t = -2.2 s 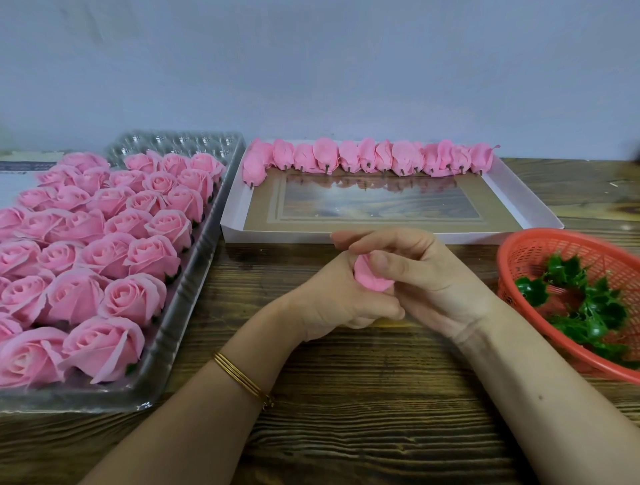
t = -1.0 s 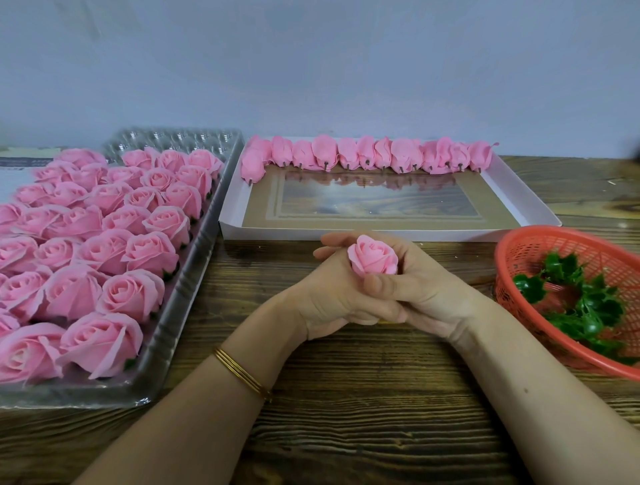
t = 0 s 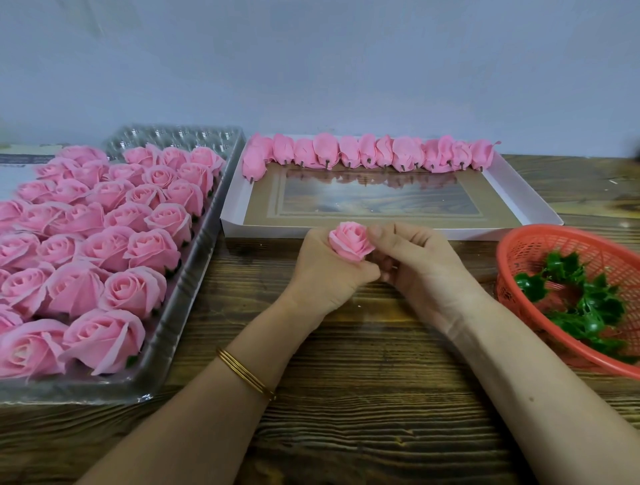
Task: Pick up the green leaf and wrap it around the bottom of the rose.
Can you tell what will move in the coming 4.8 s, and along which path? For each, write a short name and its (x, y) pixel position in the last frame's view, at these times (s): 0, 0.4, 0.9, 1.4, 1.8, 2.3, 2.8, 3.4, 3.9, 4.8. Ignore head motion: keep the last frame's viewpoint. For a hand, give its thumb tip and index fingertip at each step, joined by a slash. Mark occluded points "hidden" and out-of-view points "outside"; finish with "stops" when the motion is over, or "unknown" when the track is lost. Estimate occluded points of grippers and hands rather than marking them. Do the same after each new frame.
pink rose with green base: (351, 241) (346, 239) (347, 239) (355, 247) (362, 246) (361, 246) (378, 269) (380, 268) (375, 258) (368, 253)
left hand: (378, 275)/(375, 258) (370, 267)/(371, 252) (376, 265)/(366, 257) (383, 273)/(384, 256) (375, 256)/(379, 266) (387, 274)/(390, 262) (393, 309)/(396, 294) (399, 314)/(410, 289) (398, 315)/(397, 285) (395, 306)/(380, 294)
right hand: (366, 234)/(364, 259) (367, 249)/(364, 255) (368, 250)/(369, 254) (364, 221)/(357, 221) (338, 244)/(343, 229) (348, 252)/(346, 214) (366, 263)/(362, 253) (356, 270)/(338, 254) (350, 276)/(323, 245) (378, 249)/(341, 229)

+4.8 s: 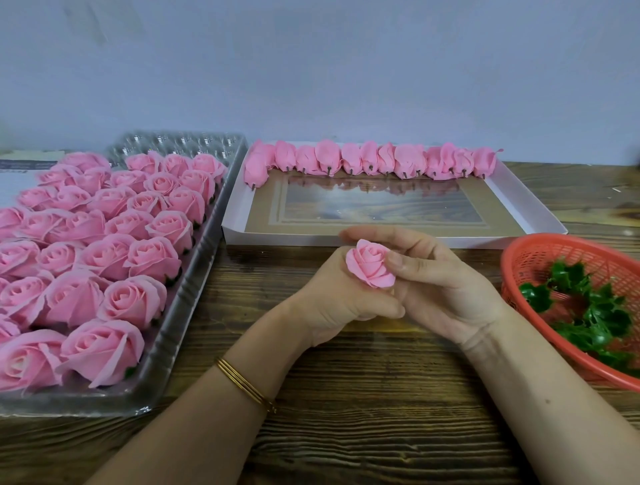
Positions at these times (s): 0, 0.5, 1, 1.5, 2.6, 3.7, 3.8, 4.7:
pink rose with green base: (371, 263) (372, 266) (371, 264) (372, 264) (380, 277) (362, 255) (356, 249) (341, 236)
left hand: (399, 317)/(383, 305) (395, 315)/(389, 298) (392, 313)/(390, 305) (391, 312)/(381, 294) (402, 325)/(402, 298) (391, 300)/(387, 298) (390, 290)/(397, 290) (388, 258)/(375, 252)
right hand: (381, 259)/(344, 238) (370, 271)/(348, 236) (381, 273)/(349, 236) (388, 259)/(346, 240) (370, 282)/(359, 261) (395, 262)/(342, 235) (404, 259)/(350, 228) (346, 278)/(329, 249)

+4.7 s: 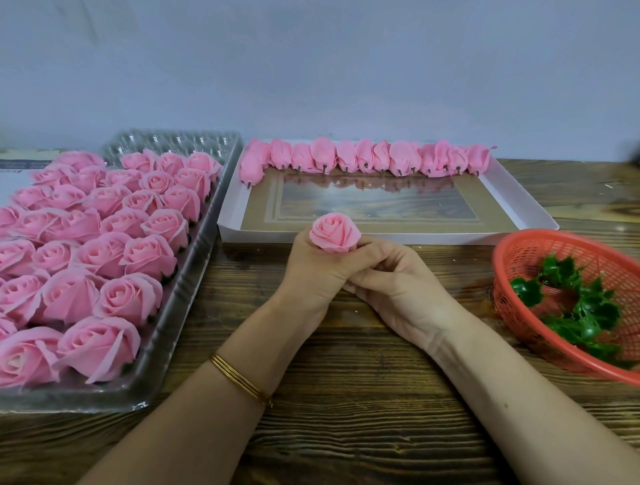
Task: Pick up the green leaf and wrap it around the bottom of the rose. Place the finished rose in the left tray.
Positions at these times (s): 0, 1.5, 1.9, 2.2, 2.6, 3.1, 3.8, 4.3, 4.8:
pink rose with green base: (335, 233) (344, 236) (346, 234) (351, 231) (356, 236) hidden hidden (216, 69) (113, 138)
left hand: (382, 254)/(369, 248) (389, 261)/(374, 253) (392, 265)/(367, 213) (397, 248)/(364, 191) (383, 241)/(362, 218) (368, 240)/(357, 229) (351, 236)/(346, 233) (224, 68)/(221, 71) (117, 130)/(112, 142)
right hand: (340, 274)/(324, 246) (341, 275)/(322, 248) (340, 275)/(325, 246) (344, 276)/(328, 256) (344, 281)/(331, 259) (341, 274)/(329, 249) (325, 281)/(336, 230) (343, 270)/(335, 237) (344, 267)/(333, 238)

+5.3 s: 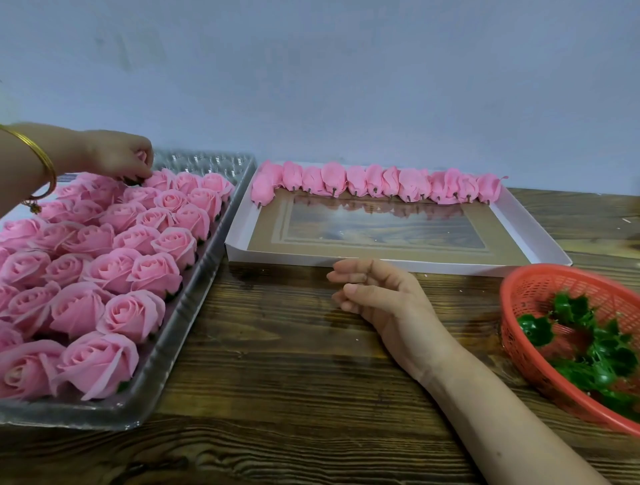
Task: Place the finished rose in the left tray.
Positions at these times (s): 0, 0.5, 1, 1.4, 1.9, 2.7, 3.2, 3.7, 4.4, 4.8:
left hand: (140, 176)/(139, 175) (135, 187)/(136, 184) (140, 177)/(145, 179) (133, 181)/(139, 185) (131, 183)/(137, 189) (128, 185)/(136, 193) (131, 187)/(140, 192) (125, 185)/(138, 192) (127, 181)/(131, 187) (131, 181)/(133, 188)

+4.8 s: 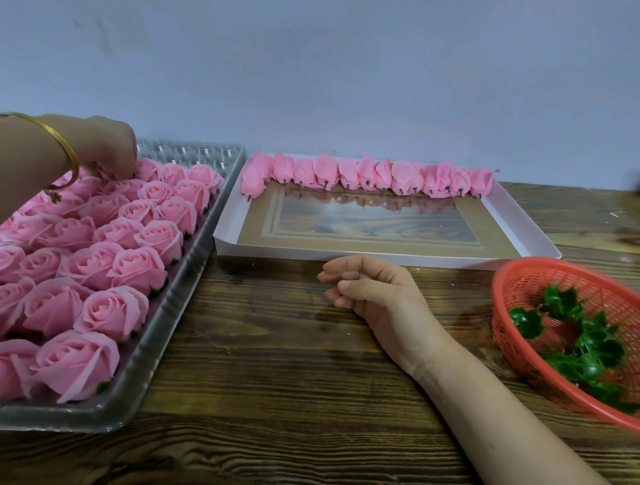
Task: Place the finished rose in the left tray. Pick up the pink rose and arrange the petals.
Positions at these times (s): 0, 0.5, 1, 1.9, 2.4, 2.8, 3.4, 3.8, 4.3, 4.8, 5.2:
left hand: (114, 172)/(117, 179) (116, 171)/(115, 175) (116, 168)/(112, 172) (115, 167)/(113, 171) (111, 169)/(112, 174) (100, 169)/(116, 166) (227, 112)/(236, 118) (274, 177)/(272, 174) (261, 177)/(259, 170) stops

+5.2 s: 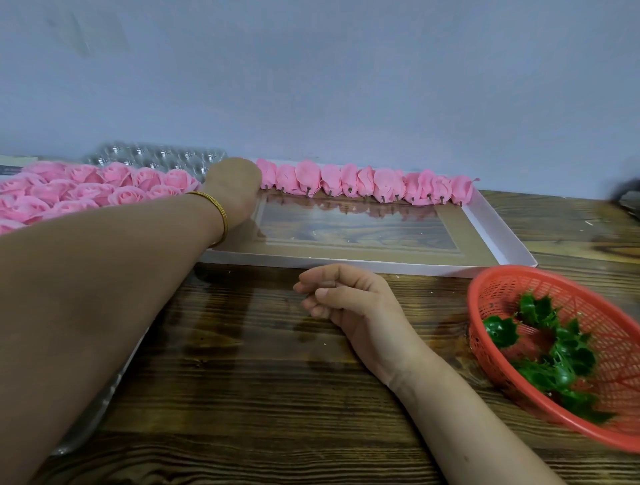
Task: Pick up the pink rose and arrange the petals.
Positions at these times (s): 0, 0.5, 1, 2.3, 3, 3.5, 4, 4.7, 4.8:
pink rosebud: hidden hidden hidden (339, 226) (331, 247) (337, 251) (313, 257) (302, 264) (302, 265)
left hand: (240, 187)/(244, 179) (242, 185)/(242, 176) (246, 184)/(239, 172) (339, 232)/(322, 225) (334, 267)/(322, 257) (343, 275)/(327, 263) (346, 268)/(336, 265) (348, 281)/(345, 287) (349, 280)/(345, 286)
right hand: (316, 298)/(299, 281) (317, 297)/(298, 281) (317, 298)/(300, 281) (352, 254)/(348, 248) (340, 266)/(336, 251) (328, 274)/(334, 255) (323, 287)/(311, 264) (317, 287)/(306, 263) (316, 284)/(302, 268)

